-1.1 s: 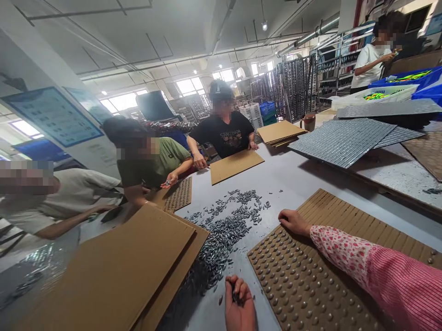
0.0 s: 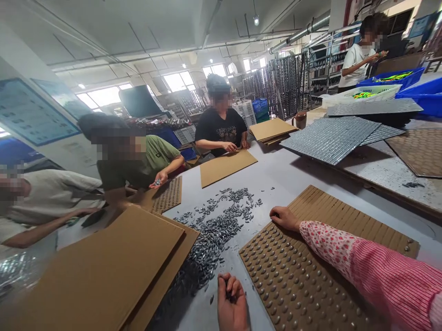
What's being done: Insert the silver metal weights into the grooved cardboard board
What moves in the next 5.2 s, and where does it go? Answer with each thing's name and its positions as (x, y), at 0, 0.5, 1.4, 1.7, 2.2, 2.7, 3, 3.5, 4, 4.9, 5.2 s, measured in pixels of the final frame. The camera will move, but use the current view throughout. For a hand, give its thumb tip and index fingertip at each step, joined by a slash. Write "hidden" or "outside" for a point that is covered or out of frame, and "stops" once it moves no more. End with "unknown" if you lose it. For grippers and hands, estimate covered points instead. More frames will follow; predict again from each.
handful of silver metal weights: (230, 294) (260, 278) (261, 278) (271, 275) (313, 323) outside outside (355, 321) outside outside outside
left hand: (222, 276)/(221, 277) (255, 260)/(256, 258) (259, 259)/(257, 257) (271, 257)/(267, 256) (306, 304)/(306, 295) (343, 314)/(343, 308) (346, 306)/(341, 300) (341, 297)/(341, 295) (343, 307)/(342, 299) (347, 307)/(342, 299) (340, 304)/(340, 300)
right hand: (272, 215)/(270, 216) (273, 219)/(271, 220) (269, 222)/(269, 222) (271, 255)/(271, 255) (328, 251)/(330, 252) (330, 259)/(333, 259) (333, 261)/(335, 260) (349, 282)/(347, 283) (331, 254)/(328, 255) (323, 256)/(325, 258) (324, 256)/(326, 258)

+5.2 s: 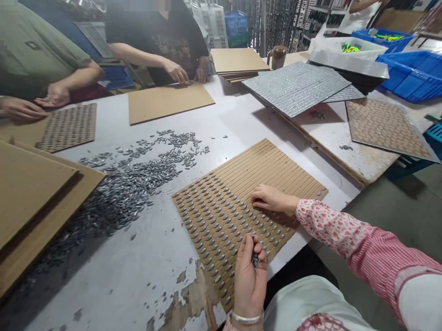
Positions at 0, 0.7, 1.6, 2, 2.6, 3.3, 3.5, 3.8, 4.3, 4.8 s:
handful of silver metal weights: (255, 258) (255, 252) (255, 256) (255, 258) (255, 260) (257, 260) (257, 261) (257, 263) (260, 260) (261, 249)
left hand: (250, 239)/(251, 237) (250, 235)/(250, 231) (251, 237)/(251, 232) (249, 238)/(251, 233) (251, 239)/(251, 235) (252, 239)/(253, 235) (253, 239)/(254, 235) (255, 240)/(255, 236) (255, 237)/(258, 234) (258, 234)/(260, 229)
right hand: (252, 205)/(254, 206) (253, 228)/(250, 224) (252, 199)/(251, 199) (253, 198)/(256, 200) (255, 196)/(253, 198) (247, 201)/(251, 201) (248, 201)/(252, 200) (254, 200)/(257, 200) (256, 207)/(257, 206) (268, 212)/(267, 212)

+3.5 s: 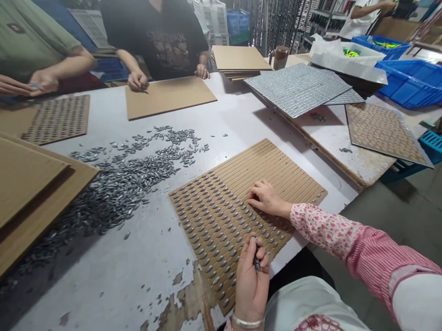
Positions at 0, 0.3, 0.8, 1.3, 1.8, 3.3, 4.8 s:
handful of silver metal weights: (257, 262) (258, 264) (260, 262) (261, 250) (265, 261) (266, 253) (261, 255)
left hand: (254, 240)/(254, 235) (255, 241)/(255, 237) (256, 238)/(258, 235) (258, 235)/(261, 230) (264, 240)/(264, 235) (263, 240)/(263, 235) (259, 240)/(259, 237)
right hand: (247, 201)/(252, 200) (254, 200)/(258, 200) (257, 207)/(258, 206) (269, 212)/(268, 213) (266, 206)/(267, 207) (263, 201)/(265, 202) (265, 197)/(264, 198)

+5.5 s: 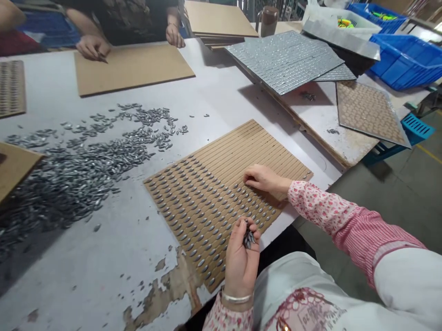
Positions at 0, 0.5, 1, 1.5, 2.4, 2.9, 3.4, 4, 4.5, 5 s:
handful of silver metal weights: (249, 236) (246, 237) (246, 242) (247, 241) (249, 257) (194, 281) (137, 306) (145, 302) (180, 285) (213, 268)
left hand: (244, 223)/(245, 220) (242, 218)/(242, 212) (240, 220)/(242, 220) (242, 221)/(243, 221) (242, 233)/(242, 232) unknown
right hand: (246, 182)/(246, 183) (246, 220)/(245, 217) (238, 179)/(245, 179) (236, 184)/(244, 181) (233, 186)/(240, 185) (233, 186)/(237, 188) (234, 184)/(235, 182) (234, 183)/(236, 184) (223, 223)/(221, 217) (236, 234)/(239, 238)

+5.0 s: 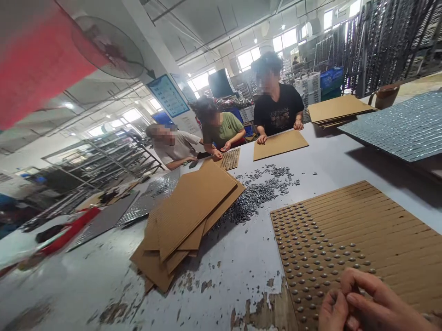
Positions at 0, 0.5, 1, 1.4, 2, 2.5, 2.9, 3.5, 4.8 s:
handful of silver metal weights: (317, 312) (358, 324) outside outside outside outside outside outside outside
right hand: (347, 288)/(349, 298) (390, 255)/(386, 255) (415, 289)/(417, 293) (410, 289)/(415, 294) (395, 319)/(399, 326) (401, 270)/(407, 277) (400, 278)/(405, 281) (408, 320)/(404, 317) (395, 310)/(394, 310)

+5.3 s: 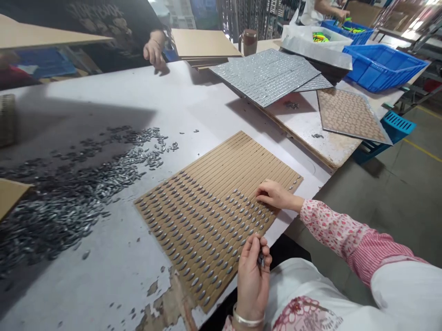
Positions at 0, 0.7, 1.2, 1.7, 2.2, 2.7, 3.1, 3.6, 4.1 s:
handful of silver metal weights: (261, 259) (260, 263) (257, 262) (213, 253) (250, 254) (254, 252) (253, 251) stops
left hand: (258, 240)/(257, 236) (253, 242)/(255, 240) (250, 242)/(253, 244) (214, 238)/(215, 235) (247, 240)/(248, 235) (249, 232)/(251, 231) (250, 237)/(250, 233) (252, 237)/(250, 232) (248, 234)/(245, 233)
right hand: (256, 198)/(258, 199) (258, 204)/(260, 204) (255, 241)/(258, 240) (255, 191)/(259, 194) (251, 195)/(256, 195) (255, 236)/(254, 231) (252, 191)/(249, 192) (250, 192)/(252, 193) (251, 230)/(250, 229)

